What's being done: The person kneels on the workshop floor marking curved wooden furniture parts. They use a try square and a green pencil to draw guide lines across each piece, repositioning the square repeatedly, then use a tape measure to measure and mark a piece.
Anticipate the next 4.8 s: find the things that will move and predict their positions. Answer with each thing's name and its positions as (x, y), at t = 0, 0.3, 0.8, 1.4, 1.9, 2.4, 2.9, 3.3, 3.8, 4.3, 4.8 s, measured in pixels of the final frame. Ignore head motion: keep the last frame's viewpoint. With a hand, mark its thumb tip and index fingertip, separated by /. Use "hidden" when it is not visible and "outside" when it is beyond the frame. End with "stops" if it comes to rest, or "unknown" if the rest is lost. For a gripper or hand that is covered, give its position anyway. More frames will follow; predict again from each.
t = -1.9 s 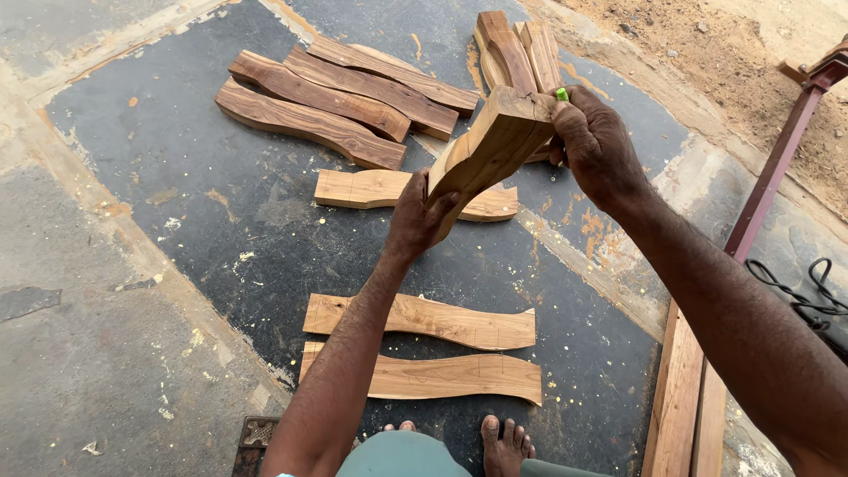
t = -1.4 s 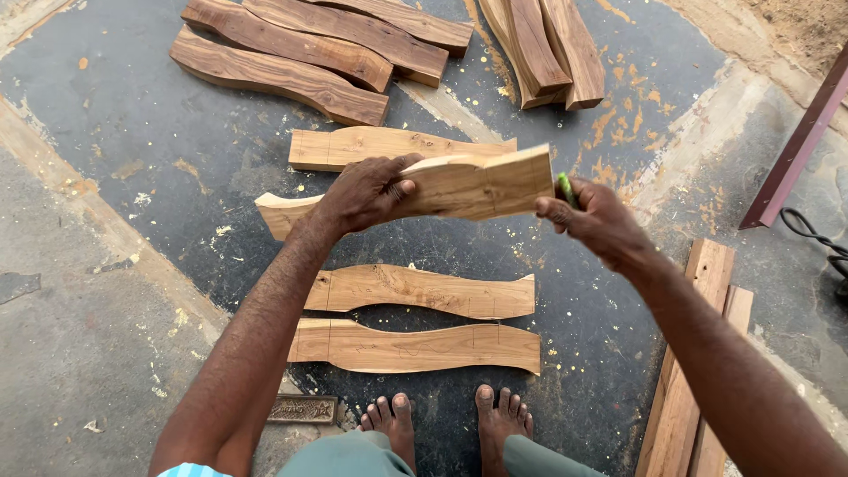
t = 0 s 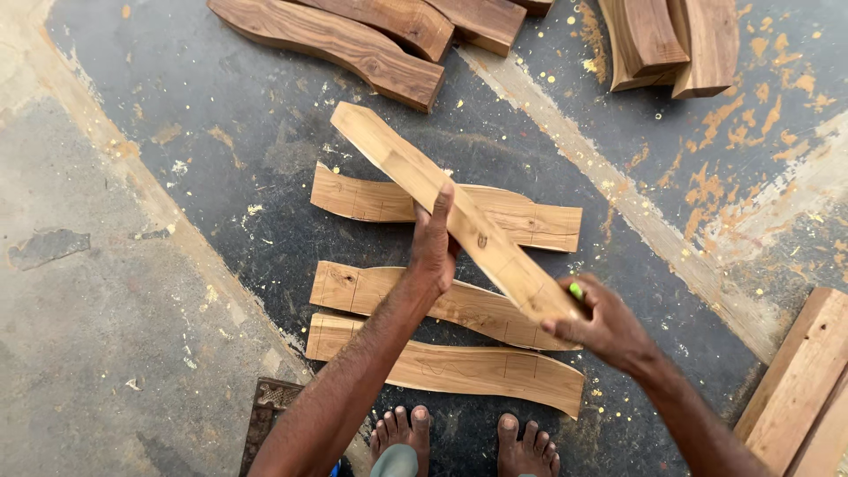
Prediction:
curved light wooden leg with white dot: (457, 215) (469, 239) (427, 276) (438, 204) (427, 204) stops
metal try square: (269, 395) (269, 395) (269, 395) (269, 395) (269, 395) (269, 397) (264, 397) (467, 417) (567, 289) (575, 262) (578, 271)
green pencil: (576, 291) (570, 344) (605, 273) (594, 239) (607, 321) (597, 325) (603, 334) (469, 388) (584, 286) (595, 273) (657, 268)
left hand: (445, 196)/(420, 188) (474, 268)/(458, 189) (433, 297)/(458, 250) (453, 223)/(483, 184) (323, 398)/(299, 395) (316, 426)/(270, 417) (272, 447)/(245, 452) (360, 383)/(367, 367) (504, 309)/(552, 230) (517, 281)/(556, 237) (527, 288)/(554, 252)
right hand: (544, 324)/(556, 291) (546, 346)/(534, 336) (578, 272)/(573, 254) (573, 240)/(578, 231) (581, 321)/(574, 315) (572, 329)/(565, 322) (578, 340)/(573, 331) (461, 423)/(460, 355) (557, 266)/(556, 267) (580, 248)/(571, 259) (711, 249)/(650, 265)

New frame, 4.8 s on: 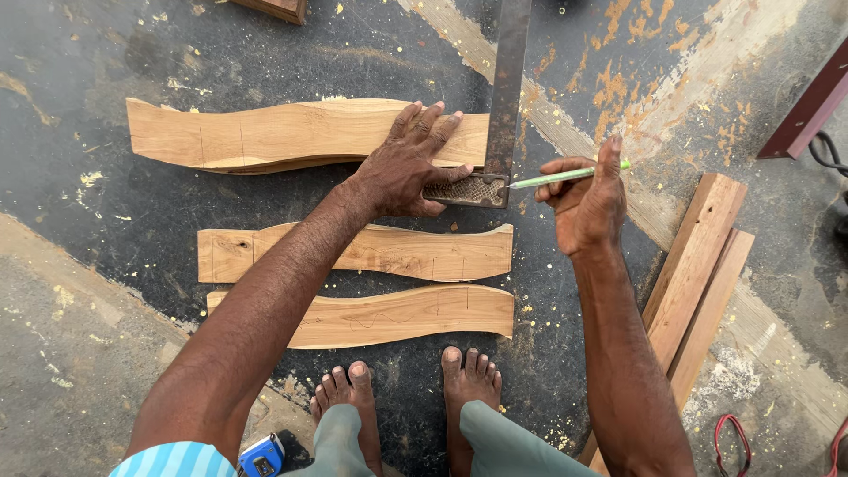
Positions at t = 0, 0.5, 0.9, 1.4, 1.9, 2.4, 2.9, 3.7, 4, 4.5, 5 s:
green pencil: (570, 175) (533, 165) (531, 163) (530, 161) (532, 160) (583, 164) (528, 200) (533, 211) (536, 212) (540, 206) (516, 129)
right hand: (618, 147)/(563, 173) (503, 173)/(501, 163) (501, 172)/(498, 161) (500, 171)/(498, 161) (501, 169)/(497, 160) (552, 151)/(542, 147) (501, 183)/(503, 168) (500, 192)/(502, 177) (503, 193)/(505, 178) (513, 188)/(514, 178) (490, 154)/(493, 155)

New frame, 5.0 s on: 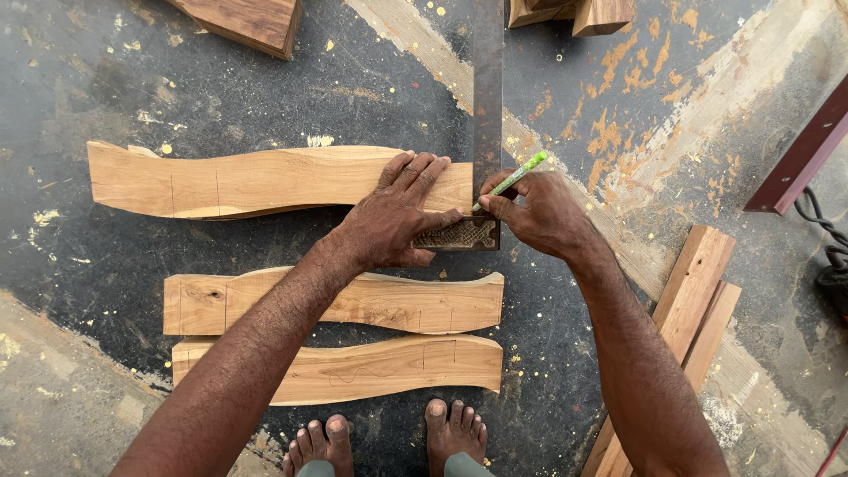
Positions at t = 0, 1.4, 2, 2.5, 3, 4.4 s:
metal try square: (486, 232) (484, 223) (287, 224) (305, 233) (385, 236) (413, 246)
green pencil: (511, 180) (595, 248) (493, 204) (491, 201) (496, 259) (508, 262)
left hand: (431, 265)/(463, 216) (446, 232)/(448, 201) (330, 248)/(318, 222) (349, 246)/(333, 219) (415, 239)/(409, 223) (420, 232)/(426, 257)
right hand: (484, 204)/(486, 204) (572, 207)/(555, 208) (456, 208)/(452, 204) (453, 207)/(451, 200) (471, 274)/(473, 229) (479, 275)/(472, 243)

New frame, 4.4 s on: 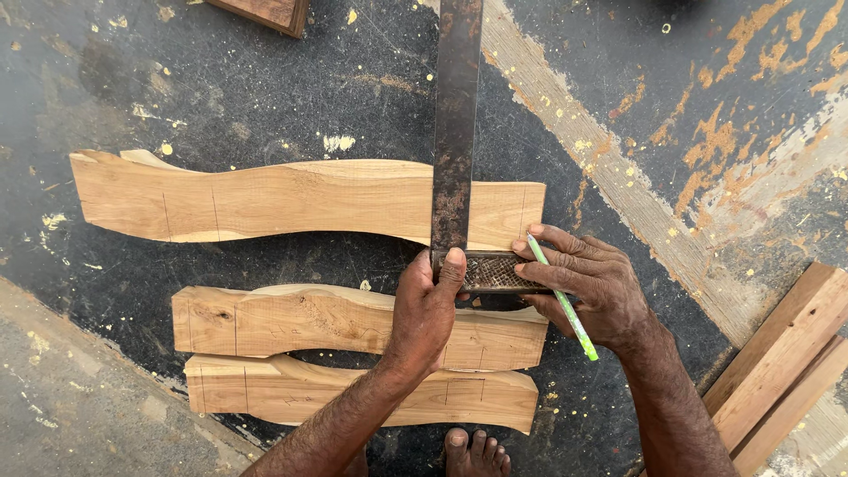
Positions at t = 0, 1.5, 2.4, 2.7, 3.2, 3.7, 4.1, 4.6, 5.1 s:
curved light wooden leg with white dot: (311, 199) (311, 199) (311, 199) (311, 199) (323, 202) (444, 109) (621, 283) (468, 392) (539, 369)
metal try square: (449, 265) (454, 251) (457, 248) (456, 243) outside (148, 468) (121, 421) (82, 355) (82, 355)
green pencil: (562, 297) (537, 200) (530, 241) (619, 211) (485, 196) (674, 266) (579, 449) (545, 347) (571, 329)
left hand: (458, 253)/(464, 278) (464, 232)/(473, 256) (465, 233)/(477, 252) (461, 234)/(468, 248) (348, 401)/(323, 389) (320, 397)/(289, 380) (423, 303)/(414, 257) (360, 390)/(344, 344) (325, 269)/(332, 250)
right hand: (524, 304)/(520, 270) (484, 232)/(492, 225) (486, 220)/(486, 203) (563, 202)/(557, 191) (442, 261)/(479, 154) (603, 272)/(655, 180) (508, 457)/(523, 353) (502, 397)/(532, 322) (527, 365)/(570, 300)

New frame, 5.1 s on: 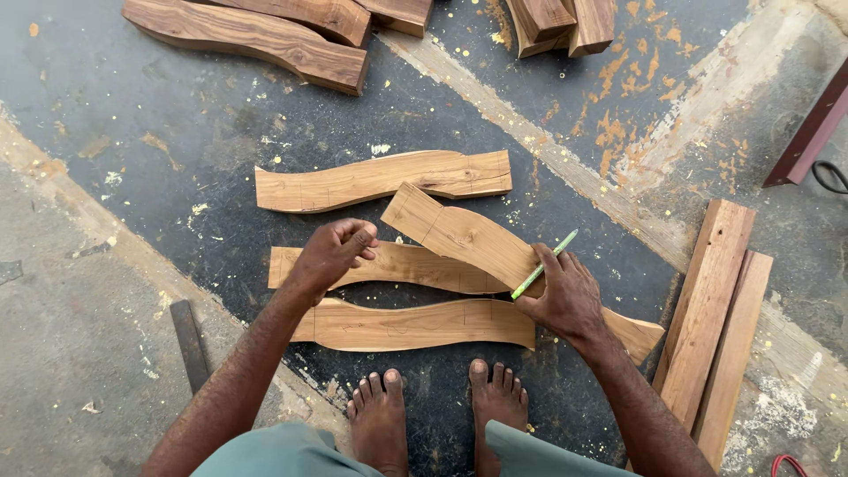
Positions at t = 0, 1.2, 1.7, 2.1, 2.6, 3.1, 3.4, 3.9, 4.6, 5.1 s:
curved light wooden leg with white dot: (517, 265) (555, 267) (504, 221) (422, 178) (400, 168) (374, 177) (373, 171) (375, 169) (346, 179) (345, 170)
curved light wooden leg with dark streak: (382, 178) (383, 176) (376, 116) (348, 104) stops
green pencil: (545, 264) (592, 287) (531, 244) (440, 206) (517, 95) (504, 152) (501, 134) (503, 135) (476, 166) (472, 156)
left hand: (366, 224)/(368, 227) (356, 208)/(339, 147) (356, 153)/(339, 98) (359, 234)/(350, 175) (317, 226)/(267, 158) (282, 200)/(225, 147) (288, 200)/(236, 154) (288, 198)/(250, 155) (245, 180)/(203, 137) (231, 163)/(200, 125)
right hand: (519, 301)/(539, 242) (574, 273)/(570, 261) (513, 232)/(521, 224) (429, 200)/(437, 203) (492, 143)/(509, 82) (484, 185)/(501, 129) (481, 167)/(498, 111) (482, 167)/(494, 114) (453, 192)/(477, 141) (446, 183)/(480, 130)

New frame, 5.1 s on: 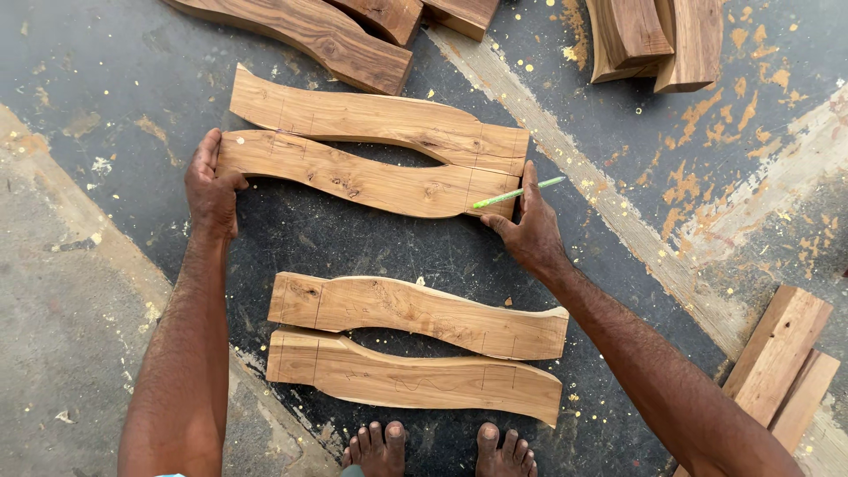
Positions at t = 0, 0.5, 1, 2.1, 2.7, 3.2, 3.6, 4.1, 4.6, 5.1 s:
curved light wooden leg with white dot: (371, 183) (381, 198) (380, 226) (386, 201) (378, 179) (357, 181) stops
curved light wooden leg with knot: (417, 311) (417, 311) (417, 311) (417, 311) (417, 311) (417, 311) (413, 312) (423, 295) (419, 324) (417, 323)
metal try square: (171, 342) (171, 342) (171, 342) (171, 342) (171, 342) (171, 342) (171, 342) (171, 342) (171, 342) outside
green pencil: (518, 192) (530, 221) (536, 249) (552, 229) (525, 192) (520, 198) (567, 340) (568, 321) (578, 331) (685, 377)
left hand: (244, 165)/(212, 115) (212, 139)/(220, 147) (122, 172)/(170, 200) (115, 143)/(176, 157) (262, 156)/(196, 117) (249, 161)/(196, 114) (314, 343)/(312, 277) (306, 303)/(311, 259) (278, 296)/(273, 277) (208, 457)/(167, 460)
right hand: (483, 218)/(532, 162) (494, 240)/(529, 199) (519, 260)/(525, 225) (522, 235)/(536, 213) (493, 218)/(535, 160) (495, 224)/(533, 175) (546, 366)/(555, 307) (552, 347)/(557, 302) (562, 353)/(564, 317) (655, 348)/(666, 356)

